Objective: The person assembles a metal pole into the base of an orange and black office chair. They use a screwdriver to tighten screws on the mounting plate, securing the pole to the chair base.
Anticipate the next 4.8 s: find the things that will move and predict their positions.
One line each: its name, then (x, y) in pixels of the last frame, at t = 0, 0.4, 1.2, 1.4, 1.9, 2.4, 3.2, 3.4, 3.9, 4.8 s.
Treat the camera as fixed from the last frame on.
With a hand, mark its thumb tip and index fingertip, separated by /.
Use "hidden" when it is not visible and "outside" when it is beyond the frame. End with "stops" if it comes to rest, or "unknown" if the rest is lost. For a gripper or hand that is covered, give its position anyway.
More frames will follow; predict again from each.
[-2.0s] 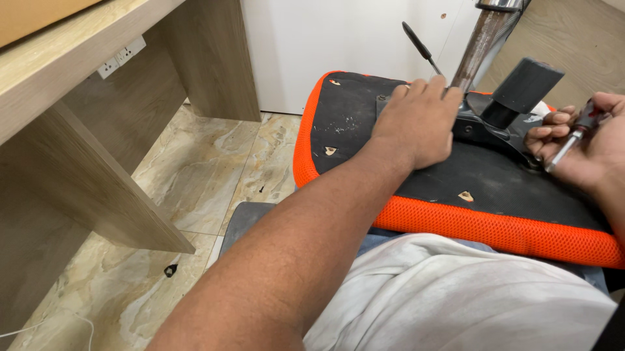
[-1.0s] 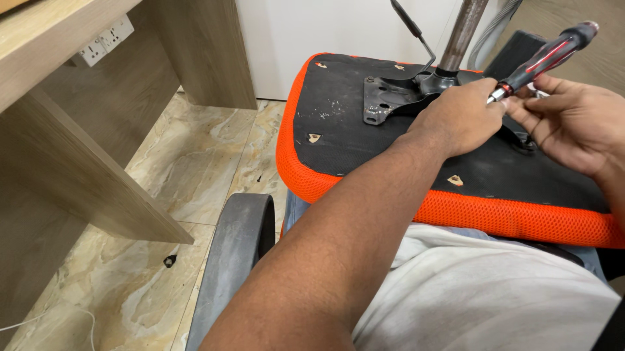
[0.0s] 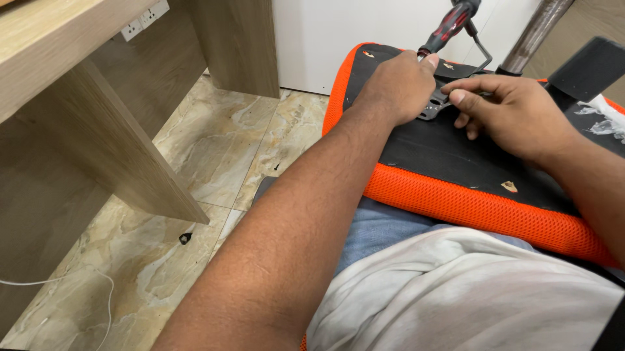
red and black screwdriver: (439, 37) (434, 42) (430, 40) (430, 41) (431, 40) (434, 39) (440, 37) (450, 42) (458, 50) (488, 66)
left hand: (430, 56)/(416, 68) (426, 66)/(414, 85) (425, 63)/(415, 87) (424, 63)/(414, 85) (426, 60)/(415, 79) (426, 62)/(417, 89) (431, 58)/(423, 86) (436, 62)/(425, 83) (444, 73)/(438, 74) (442, 142)/(449, 115)
right hand: (458, 97)/(447, 92) (449, 101)/(447, 95) (460, 100)/(458, 101) (456, 103)/(448, 95) (450, 104)/(445, 98) (445, 105)/(443, 98) (435, 111)/(433, 102) (438, 111)/(439, 105) (441, 109)/(441, 99) (501, 67)/(483, 80)

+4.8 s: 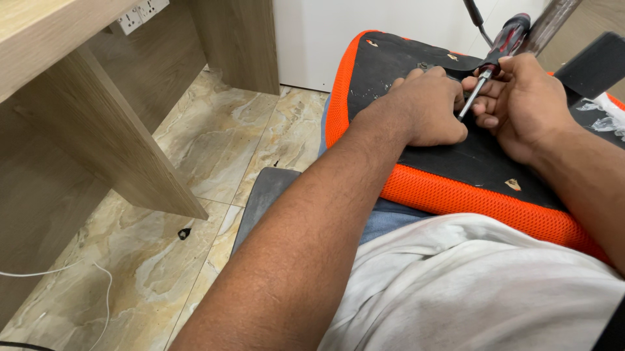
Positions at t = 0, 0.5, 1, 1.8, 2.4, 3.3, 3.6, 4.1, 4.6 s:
red and black screwdriver: (493, 60) (507, 60) (507, 63) (506, 55) (492, 57) (488, 61) stops
left hand: (447, 136)/(454, 109) (427, 104)/(433, 88) (427, 105)/(429, 93) (434, 100)/(434, 90) (428, 103)/(435, 92) (432, 104)/(423, 102) (426, 102)/(428, 97) (431, 104)/(420, 99) (432, 101)/(431, 101)
right hand: (507, 61)/(488, 74) (505, 61)/(479, 73) (503, 72)/(480, 74) (503, 67)/(476, 73) (511, 69)/(471, 73) (501, 78)/(478, 68) stops

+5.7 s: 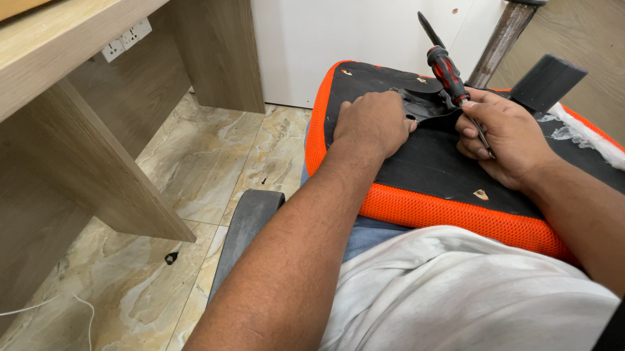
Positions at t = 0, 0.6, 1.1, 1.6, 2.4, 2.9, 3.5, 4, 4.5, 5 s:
red and black screwdriver: (456, 89) (455, 88) (457, 73) (468, 53) (482, 68) (498, 75) (495, 83) (496, 81) (498, 80) (495, 85)
left hand: (415, 126)/(396, 124) (415, 123)/(402, 124) (398, 130)/(393, 125) (399, 135)/(395, 134) (407, 117)/(394, 120) (404, 115)/(396, 121) (404, 124)/(397, 127) (398, 120)/(398, 116) (410, 118)/(405, 117) (408, 123)/(397, 127)
right hand: (468, 103)/(447, 94) (469, 103)/(447, 94) (463, 87)/(452, 94) (458, 67)/(469, 58) (463, 80)/(479, 66) (476, 85)/(472, 85) (473, 89)/(461, 95) (478, 84)/(472, 90) (479, 78)/(461, 89) (470, 86)/(457, 96)

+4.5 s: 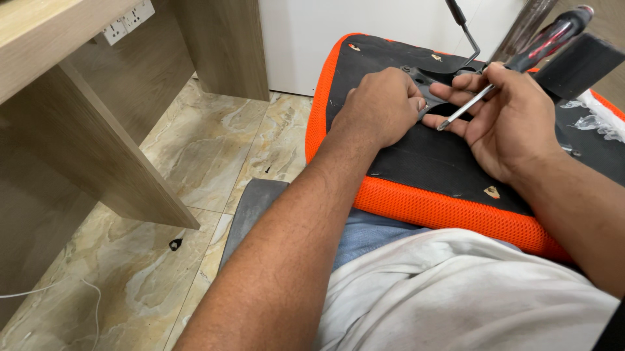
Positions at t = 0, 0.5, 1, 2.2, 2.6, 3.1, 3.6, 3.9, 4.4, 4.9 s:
red and black screwdriver: (518, 65) (514, 70) (505, 72) stops
left hand: (422, 105)/(416, 104) (419, 111)/(407, 115) (426, 109)/(408, 119) (431, 112)/(408, 122) (433, 112)/(411, 120) stops
right hand: (497, 62)/(478, 74) (487, 71)/(472, 82) (483, 69)/(468, 84) (482, 67)/(465, 86) (482, 66)/(470, 80) stops

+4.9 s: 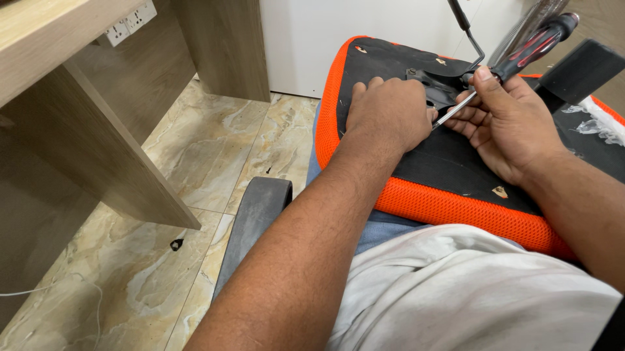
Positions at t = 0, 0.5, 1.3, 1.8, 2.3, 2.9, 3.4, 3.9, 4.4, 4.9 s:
red and black screwdriver: (508, 68) (505, 72) (495, 49) (513, 50) (501, 47) (502, 37) (507, 39) (509, 43) (504, 41) (493, 42)
left hand: (435, 117)/(410, 121) (429, 117)/(412, 117) (416, 109)/(414, 108) (419, 106)/(421, 93) (416, 104)/(415, 100) (424, 112)/(413, 104) (420, 112)/(411, 111) (415, 120)/(417, 113) (418, 126)/(415, 116) (419, 107)/(420, 105)
right hand: (481, 68)/(471, 82) (480, 72)/(469, 86) (469, 54)/(471, 58) (492, 51)/(486, 38) (485, 47)/(479, 31) (471, 55)/(485, 31) (474, 62)/(498, 28) (475, 68)/(497, 33) (471, 69)/(494, 34) (465, 63)/(485, 36)

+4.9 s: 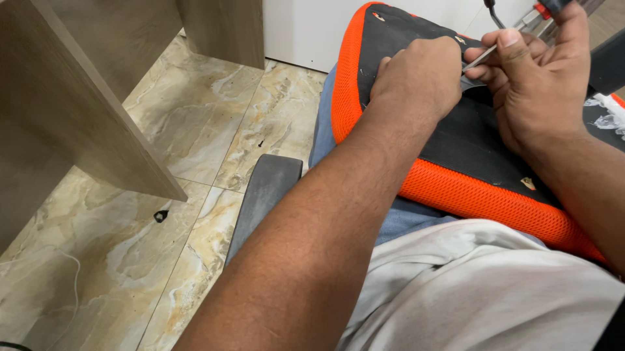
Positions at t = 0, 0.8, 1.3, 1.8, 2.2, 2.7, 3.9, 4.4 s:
red and black screwdriver: (543, 10) outside (554, 5) (567, 21) (567, 19) (575, 24) (580, 27) (581, 30)
left hand: (445, 83)/(445, 80) (450, 90)/(442, 87) (445, 95)/(440, 89) (453, 92)/(435, 81) (457, 88)/(437, 80) (448, 96)/(433, 82) (457, 91)/(436, 89) (452, 95)/(439, 86)
right hand: (506, 33)/(533, 2) (489, 41)/(485, 27) (496, 48)/(504, 35) (497, 52)/(501, 45) (499, 50)/(506, 43) (512, 50)/(521, 47) (510, 49)/(517, 49) (514, 51)/(514, 53)

